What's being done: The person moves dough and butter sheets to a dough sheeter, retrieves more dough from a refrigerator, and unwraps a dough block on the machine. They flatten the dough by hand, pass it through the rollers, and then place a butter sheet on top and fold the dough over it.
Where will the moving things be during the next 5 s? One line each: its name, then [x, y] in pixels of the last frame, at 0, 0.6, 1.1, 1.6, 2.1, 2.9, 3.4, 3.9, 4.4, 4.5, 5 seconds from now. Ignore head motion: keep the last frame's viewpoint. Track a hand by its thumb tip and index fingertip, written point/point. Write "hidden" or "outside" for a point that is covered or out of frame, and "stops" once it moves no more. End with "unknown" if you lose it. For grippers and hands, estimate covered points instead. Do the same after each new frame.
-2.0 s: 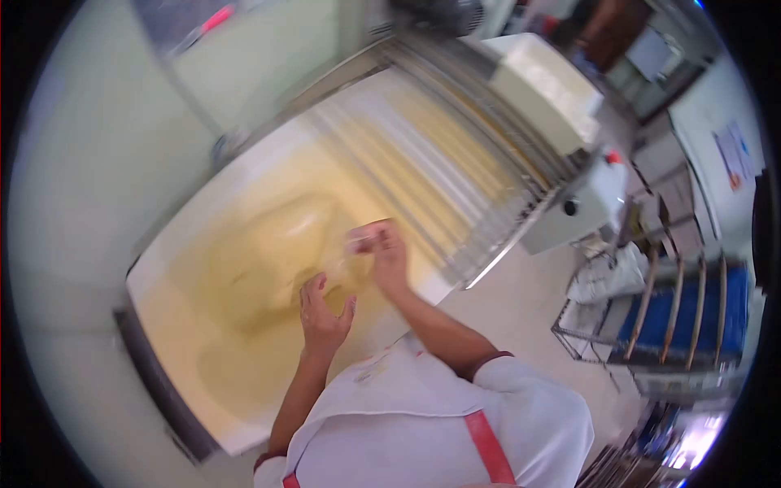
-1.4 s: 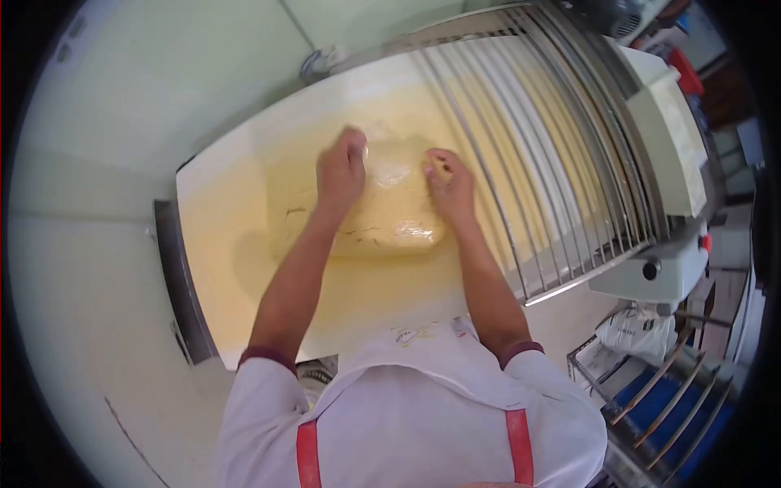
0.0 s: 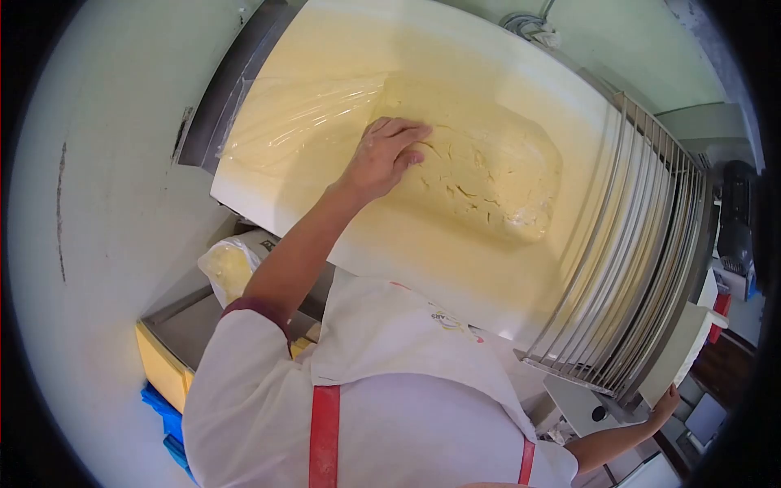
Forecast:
pale yellow dough slab: [464, 165] [464, 165] [464, 165] [464, 165] [464, 165] [460, 143] [432, 158] stops
clear plastic wrap: [348, 128] [348, 128] [348, 128] [348, 128] [321, 134] [617, 69] [336, 108] [179, 272] [208, 287] [218, 285] hidden
left hand: [418, 154]/[425, 136] [436, 165]/[441, 157] [464, 198]/[469, 196] [492, 212]/[499, 209] [315, 161]/[338, 168] [711, 86]/[704, 127] [233, 65]/[236, 72] [122, 303]/[125, 298] [219, 290]/[211, 286] [208, 286]/[206, 286] [223, 188]/[230, 175]
right hand: [671, 380]/[670, 376] [671, 384]/[672, 375] [675, 412]/[673, 414] [654, 436]/[646, 438] [647, 357]/[646, 348] [552, 176]/[532, 143] [551, 194]/[566, 181] [256, 228]/[246, 209] [213, 257]/[208, 245] [237, 251]/[234, 236] [375, 255]/[385, 240]

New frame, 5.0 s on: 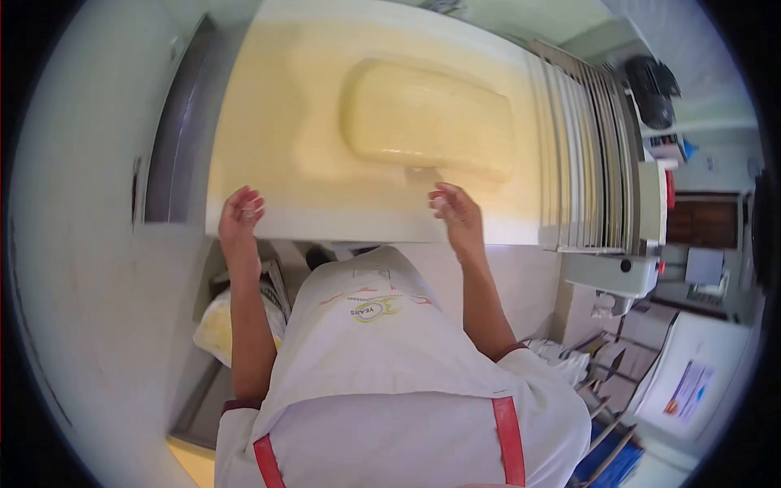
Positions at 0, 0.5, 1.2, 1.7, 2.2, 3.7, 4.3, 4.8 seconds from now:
pale yellow dough slab: [427, 120] [435, 123] [428, 128] [427, 121] [419, 116] [430, 119] [444, 120] [441, 123]
left hand: [249, 203]/[246, 191] [389, 62]/[379, 59] [374, 64]/[368, 67] [367, 96]/[351, 91] [401, 60]/[392, 40] [449, 72]/[441, 45] [475, 88]/[464, 60] [501, 91]/[491, 65]
right hand: [441, 202]/[440, 188] [507, 174]/[506, 173] [501, 100]/[498, 94] [503, 108]/[502, 99] [365, 84]/[367, 50] [402, 91]/[411, 52] [423, 111]/[432, 75] [457, 104]/[465, 74]

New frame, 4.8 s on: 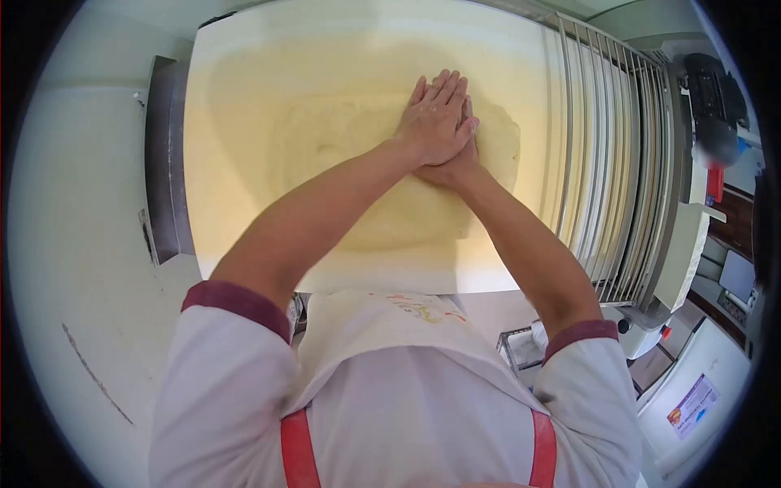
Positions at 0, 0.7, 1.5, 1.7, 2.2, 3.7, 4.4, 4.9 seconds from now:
pale yellow dough slab: [397, 168] [396, 165] [466, 184] [479, 194] [482, 192] [406, 178] [372, 192] [367, 204]
left hand: [472, 128]/[462, 82] [520, 138]/[515, 93] [508, 183]/[518, 146] [530, 153]/[546, 143] [522, 157]/[532, 151] [440, 219]/[427, 174] [334, 188]/[306, 143] [317, 174]/[288, 136]
right hand: [404, 155]/[421, 102] [454, 155]/[468, 104] [465, 192]/[484, 152] [521, 204]/[529, 190] [522, 175]/[526, 170] [507, 225]/[508, 225] [430, 161]/[447, 118] [404, 163]/[428, 118]

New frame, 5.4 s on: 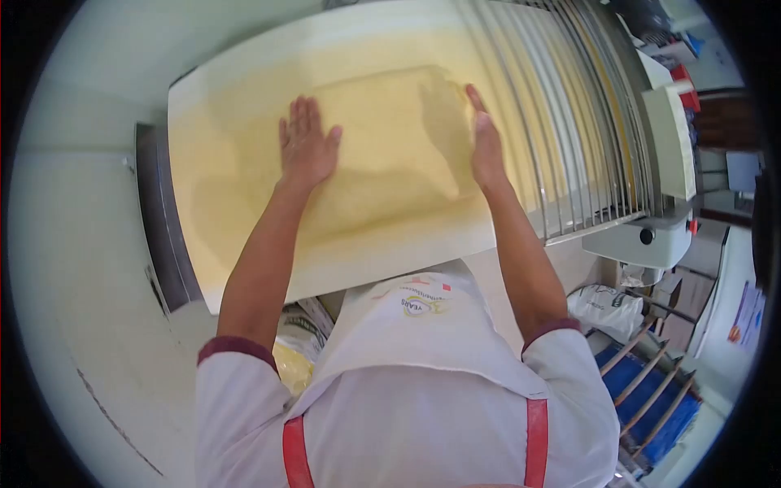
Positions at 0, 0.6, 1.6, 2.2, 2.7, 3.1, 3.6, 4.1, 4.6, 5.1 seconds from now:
pale yellow dough slab: [364, 156] [443, 139] [732, 212] stops
left hand: [334, 128]/[308, 100] [478, 112]/[461, 81] [637, 291]/[634, 283] [650, 270]/[644, 268] [651, 274]/[644, 269] [653, 275]/[646, 270] [654, 275]/[644, 270] [650, 271]/[643, 267] [643, 267]/[637, 267] [645, 270]/[638, 273]
right hand: [480, 119]/[477, 94] [708, 214]/[702, 202] [684, 198]/[675, 195] [687, 208]/[680, 206] [692, 249]/[699, 247] [688, 253]/[692, 252] [672, 266]/[666, 262] [652, 267]/[640, 256] [651, 263]/[645, 244] [654, 264]/[645, 248]

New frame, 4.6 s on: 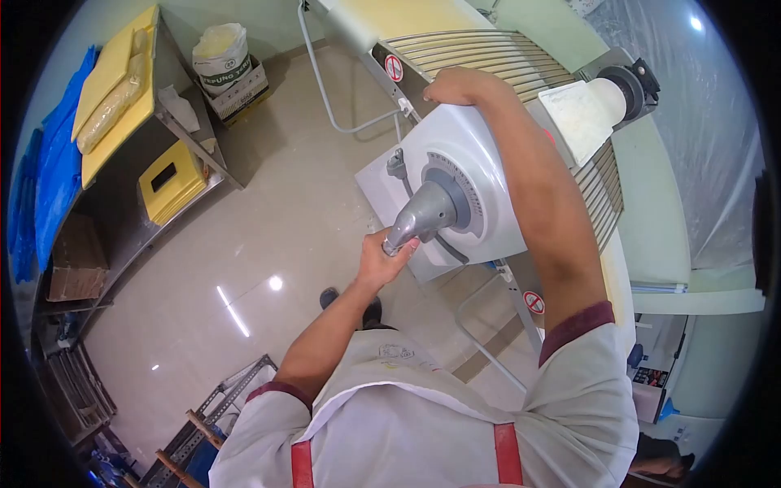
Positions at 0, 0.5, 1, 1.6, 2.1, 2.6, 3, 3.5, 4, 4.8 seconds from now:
pale yellow dough slab: [670, 271] [670, 271] [670, 271] [670, 271] [670, 271] [416, 36] [385, 16] outside outside outside
left hand: [414, 242]/[406, 243] [412, 239]/[398, 232] [314, 241]/[304, 228] [272, 68]/[272, 70] outside outside outside outside outside outside
right hand: [429, 95]/[442, 99] [432, 96]/[439, 98] [440, 76]/[449, 58] [622, 101]/[638, 103] [549, 121]/[580, 134] [522, 115]/[557, 134] [533, 142]/[556, 168] outside outside outside

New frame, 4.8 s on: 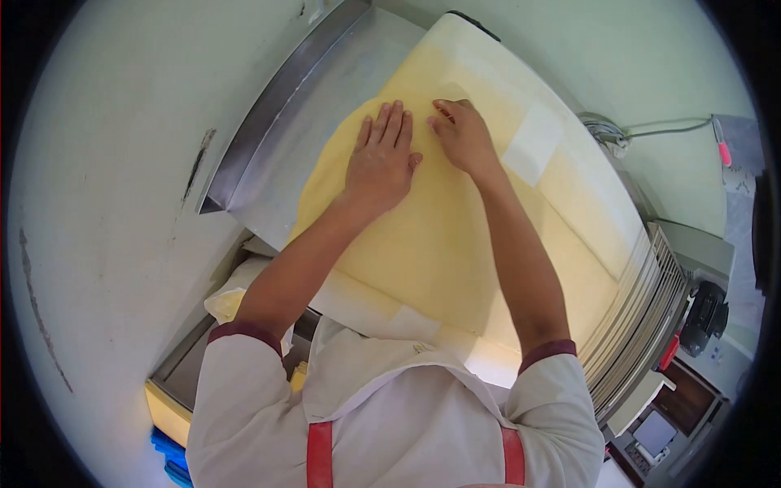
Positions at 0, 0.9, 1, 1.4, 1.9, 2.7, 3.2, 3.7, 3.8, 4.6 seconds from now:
pale yellow dough slab: [451, 238] [550, 317] [555, 318] [582, 337] [581, 338] [519, 281] [499, 267] [498, 258] [497, 252] [475, 288]
left hand: [404, 150]/[397, 112] [573, 248]/[581, 229] [590, 272]/[597, 254] [612, 293]/[609, 279] [606, 282]/[600, 274] [573, 237]/[564, 229] [538, 207]/[530, 199] [510, 179]/[503, 173] [501, 178]/[493, 172] [313, 218]/[307, 191]
right hand: [434, 120]/[437, 105] [540, 374]/[552, 382] [542, 368]/[553, 380] [559, 366]/[565, 364] [540, 358]/[550, 355] [476, 331]/[494, 330] [427, 303]/[451, 303] [379, 284]/[408, 280] [355, 278]/[383, 268] [517, 194]/[523, 173]

